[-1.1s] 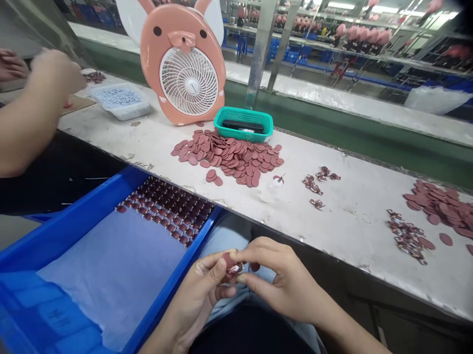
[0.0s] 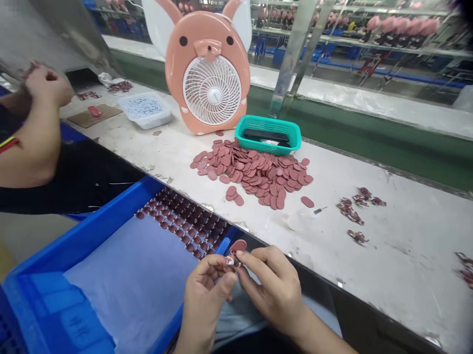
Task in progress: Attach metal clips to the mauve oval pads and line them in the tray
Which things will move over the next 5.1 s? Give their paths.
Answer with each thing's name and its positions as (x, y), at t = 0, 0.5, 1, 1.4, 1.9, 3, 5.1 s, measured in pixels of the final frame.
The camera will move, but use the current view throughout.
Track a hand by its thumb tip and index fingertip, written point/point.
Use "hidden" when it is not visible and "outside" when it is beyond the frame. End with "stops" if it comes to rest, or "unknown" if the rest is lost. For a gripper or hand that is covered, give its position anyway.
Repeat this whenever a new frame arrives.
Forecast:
mauve oval pad: (238, 248) (181, 236) (145, 221) (146, 221) hidden (159, 218) (159, 218)
metal clip: (231, 262) (172, 240) (138, 221) (139, 221) hidden hidden hidden
clear glue bottle: (302, 220) (302, 220) (302, 220) (302, 220) (302, 220) (294, 266) hidden
left hand: (234, 270)/(227, 266) (176, 238)/(174, 241) (144, 221)/(138, 219) (147, 221)/(141, 219) (166, 202)/(157, 191) (279, 294)/(292, 304) (261, 261)/(266, 246)
right hand: (246, 265)/(239, 254) (223, 284)/(214, 277) (270, 265)/(260, 260) (270, 262)/(262, 256) (330, 243)/(369, 224) (282, 271)/(278, 261) unknown

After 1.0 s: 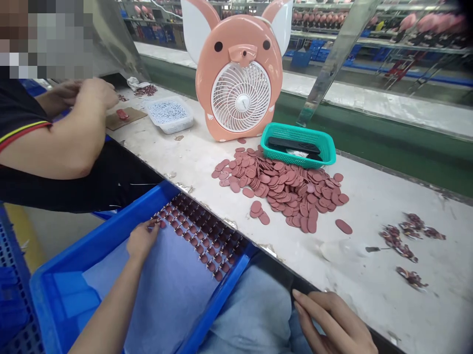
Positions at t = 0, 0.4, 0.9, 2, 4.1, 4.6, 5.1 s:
mauve oval pad: (161, 224) (162, 224) hidden (176, 226) stops
clear glue bottle: (343, 251) (343, 251) (343, 251) (350, 319) hidden outside outside
mauve oval pad: hidden hidden hidden hidden (315, 311) (331, 325) (330, 327)
left hand: (161, 225)/(155, 221) (164, 225)/(158, 222) (188, 212)/(178, 199) outside (309, 310)/(308, 285) (330, 336)/(324, 303) (329, 332)/(325, 304)
right hand: (306, 303)/(296, 296) (306, 299)/(298, 293) (384, 285)/(445, 272) (339, 329)/(321, 304) unknown

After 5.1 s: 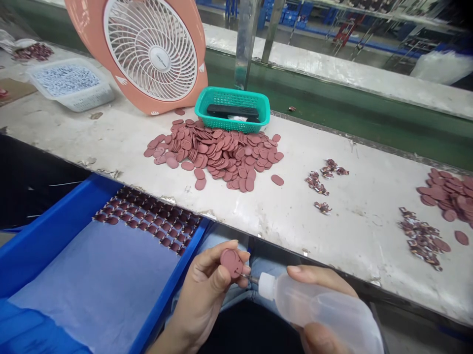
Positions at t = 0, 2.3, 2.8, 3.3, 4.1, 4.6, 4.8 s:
clear glue bottle: (319, 311) (287, 198) stops
mauve oval pad: (231, 263) hidden hidden (237, 246) (253, 281) (254, 274) (253, 274)
metal clip: (322, 207) (322, 207) (322, 207) (302, 241) (263, 275) (259, 273) (259, 273)
right hand: (315, 338)/(296, 272) (344, 109)/(348, 105) (342, 152)/(344, 147) (307, 258)/(301, 241) (268, 283)/(264, 276) (263, 279)/(260, 271) (264, 281)/(260, 273)

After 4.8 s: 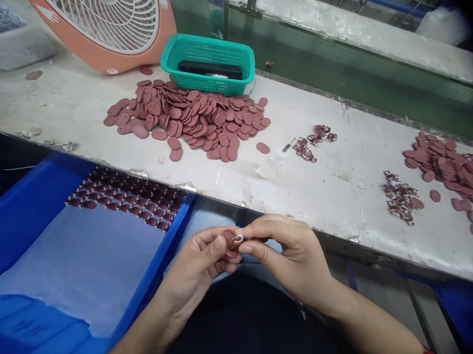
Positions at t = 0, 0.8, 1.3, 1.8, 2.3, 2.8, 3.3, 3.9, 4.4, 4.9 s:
mauve oval pad: (229, 241) (227, 245) (225, 245) (223, 241) (220, 239) (217, 237) (206, 211) (98, 215) (98, 212) (79, 210)
metal clip: (237, 240) (235, 252) (232, 252) (231, 248) (228, 241) (223, 239) (201, 226) (86, 217) (89, 213) hidden
left hand: (225, 235)/(237, 236) (228, 240)/(236, 239) (226, 243)/(231, 239) (228, 243)/(231, 239) (212, 237)/(225, 235) (205, 232)/(221, 233) (189, 233)/(190, 230) (92, 212)/(88, 215) (93, 211)/(85, 211) (185, 194)/(173, 165)
right hand: (239, 246)/(235, 239) (237, 257)/(231, 252) (233, 260)/(227, 257) (229, 255)/(222, 251) (228, 263)/(223, 232) (221, 248)/(207, 233) (205, 230)/(195, 221) (218, 227)/(203, 222) (239, 214)/(229, 209) unknown

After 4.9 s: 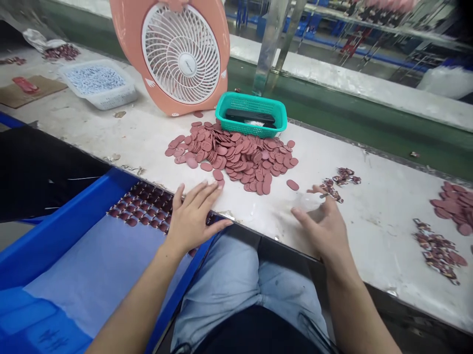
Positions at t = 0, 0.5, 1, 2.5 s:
clear glue bottle: (309, 205) (291, 241) (303, 264) (355, 319)
mauve oval pad: (220, 184) (257, 248) (238, 261) (257, 273)
left hand: (225, 219)/(220, 192) (257, 252)/(253, 236) (240, 267)/(240, 249) (255, 282)/(254, 256)

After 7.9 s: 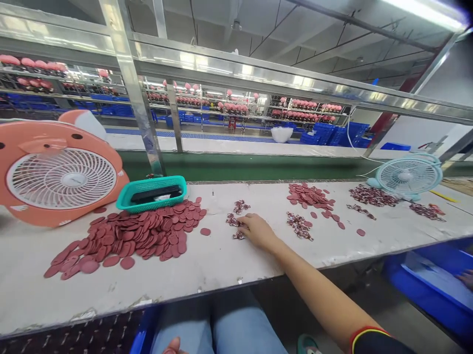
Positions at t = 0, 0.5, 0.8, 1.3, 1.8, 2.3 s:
metal clip: hidden (243, 228) (243, 230) (194, 322) (185, 350) outside
right hand: (238, 226)/(239, 219) (241, 225)/(240, 219) (239, 225)/(239, 221) (196, 332)/(186, 325) (192, 352)/(175, 351) outside

